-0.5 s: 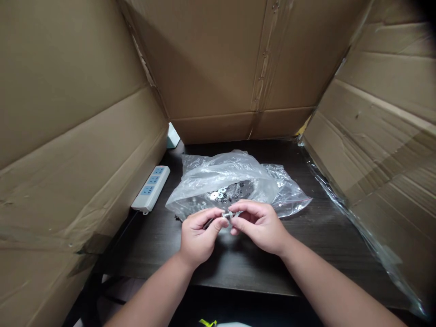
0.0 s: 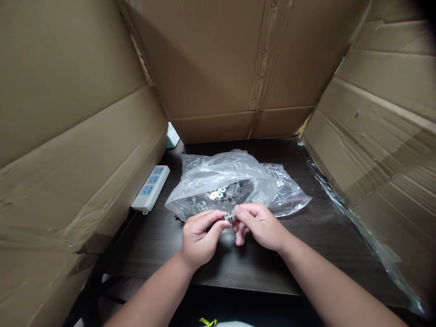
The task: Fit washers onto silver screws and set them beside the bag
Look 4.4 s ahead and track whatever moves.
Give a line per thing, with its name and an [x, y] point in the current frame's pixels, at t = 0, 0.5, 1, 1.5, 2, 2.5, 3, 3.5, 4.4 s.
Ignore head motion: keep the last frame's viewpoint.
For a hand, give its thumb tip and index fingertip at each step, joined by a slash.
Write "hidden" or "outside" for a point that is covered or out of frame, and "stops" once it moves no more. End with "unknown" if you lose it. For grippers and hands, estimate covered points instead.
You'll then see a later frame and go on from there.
left hand: [227, 222]/[231, 219] [226, 222]/[230, 218] [224, 218]/[227, 215] [227, 223]/[232, 220] [225, 219]/[227, 216] [227, 222]/[231, 221] [229, 222]/[232, 220] [226, 218]/[228, 213] [226, 217]/[227, 211]
right hand: [234, 210]/[235, 227] [231, 222]/[229, 219] [232, 218]/[230, 209] [233, 211]/[234, 229] [231, 221]/[231, 213] [233, 210]/[233, 222] [231, 219]/[231, 221] [234, 211]/[230, 213] [230, 220]/[229, 214]

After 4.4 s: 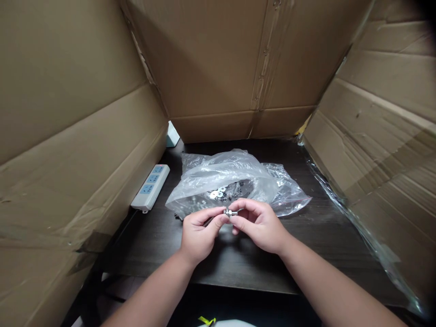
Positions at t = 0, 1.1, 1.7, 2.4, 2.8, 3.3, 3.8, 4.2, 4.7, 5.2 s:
right hand: [231, 219]/[229, 214] [233, 213]/[239, 227] [235, 221]/[231, 218] [233, 219]/[231, 215] [234, 212]/[239, 228] [232, 218]/[228, 218] [234, 215]/[231, 214] [232, 216]/[233, 224] [232, 221]/[229, 218] [233, 216]/[233, 224]

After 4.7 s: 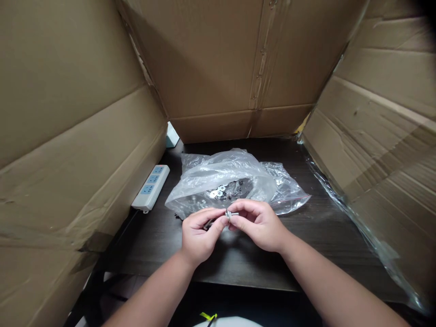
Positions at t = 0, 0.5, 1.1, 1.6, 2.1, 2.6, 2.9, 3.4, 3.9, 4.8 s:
silver screw with washer and nut: [231, 213] [229, 215] [231, 214] [225, 215] [177, 230] [178, 220] stops
silver screw: hidden hidden hidden hidden hidden hidden hidden hidden [233, 215] [234, 230]
handful of silver screws: hidden hidden hidden [200, 229] [200, 234] [200, 238] [200, 241] [229, 206] [229, 223] [211, 232]
left hand: [226, 220]/[229, 214] [226, 223]/[232, 214] [227, 221]/[229, 214] [217, 226]/[219, 219] [175, 228]/[174, 225] [164, 218]/[164, 221] [203, 211]/[214, 220] [223, 186]/[234, 190] [232, 203]/[238, 208] [233, 236]/[235, 226]
right hand: [231, 219]/[228, 217] [232, 215]/[232, 222] [235, 219]/[229, 219] [241, 214]/[234, 204] [241, 210]/[235, 199] [242, 212]/[235, 200] [245, 215]/[237, 203] [234, 218]/[228, 208] [240, 217]/[233, 214] [215, 193]/[216, 196]

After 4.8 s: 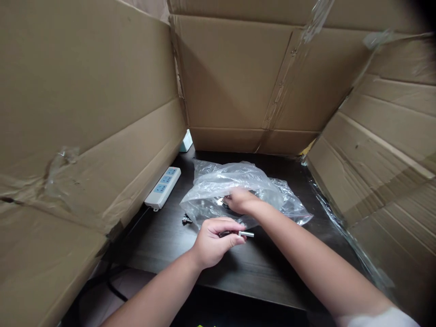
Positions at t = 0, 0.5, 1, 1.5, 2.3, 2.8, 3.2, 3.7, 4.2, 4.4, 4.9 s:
silver screw: [246, 234] [241, 229] [232, 213] [232, 212] [231, 216] [234, 220] [240, 220] [244, 218] stops
handful of silver screws: [225, 233] [222, 231] [215, 225] [217, 224] [216, 225] [215, 225] [219, 227] [224, 225] stops
flat silver washer: hidden hidden [238, 204] [236, 209] [227, 217] [231, 220] [235, 221] [239, 219] stops
left hand: [245, 240]/[247, 231] [241, 235]/[243, 226] [231, 219]/[233, 211] [233, 217]/[234, 210] [231, 220]/[230, 213] [232, 227]/[232, 216] [236, 227]/[237, 216] [239, 224]/[242, 214] [238, 223]/[240, 215] stops
right hand: [225, 200]/[225, 203] [222, 202]/[221, 204] [238, 203]/[236, 205] [239, 211]/[234, 210] unknown

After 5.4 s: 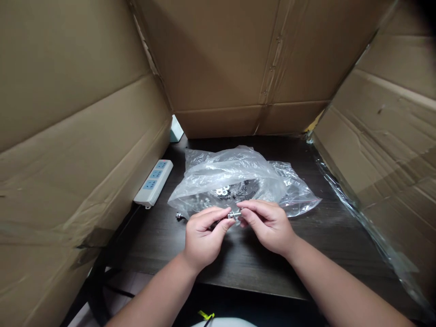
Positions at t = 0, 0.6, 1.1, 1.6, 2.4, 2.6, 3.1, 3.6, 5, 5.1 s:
right hand: [244, 213]/[235, 209] [244, 217]/[236, 213] [246, 211]/[239, 215] [242, 215]/[240, 218] [243, 209]/[243, 223] [251, 199]/[242, 219] [242, 216]/[239, 217] [241, 221]/[237, 207] [248, 204]/[246, 226] [249, 203]/[242, 218]

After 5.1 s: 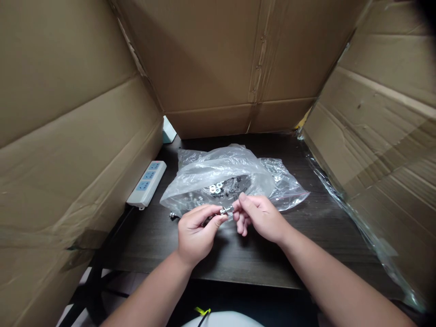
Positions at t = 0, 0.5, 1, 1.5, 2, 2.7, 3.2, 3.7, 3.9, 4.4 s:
right hand: [237, 199]/[232, 214] [230, 214]/[230, 213] [232, 215]/[227, 200] [230, 212]/[233, 220] [231, 215]/[229, 205] [231, 212]/[229, 205] [231, 208]/[236, 223] [230, 216]/[228, 209] [230, 214]/[229, 215] [235, 203]/[230, 208]

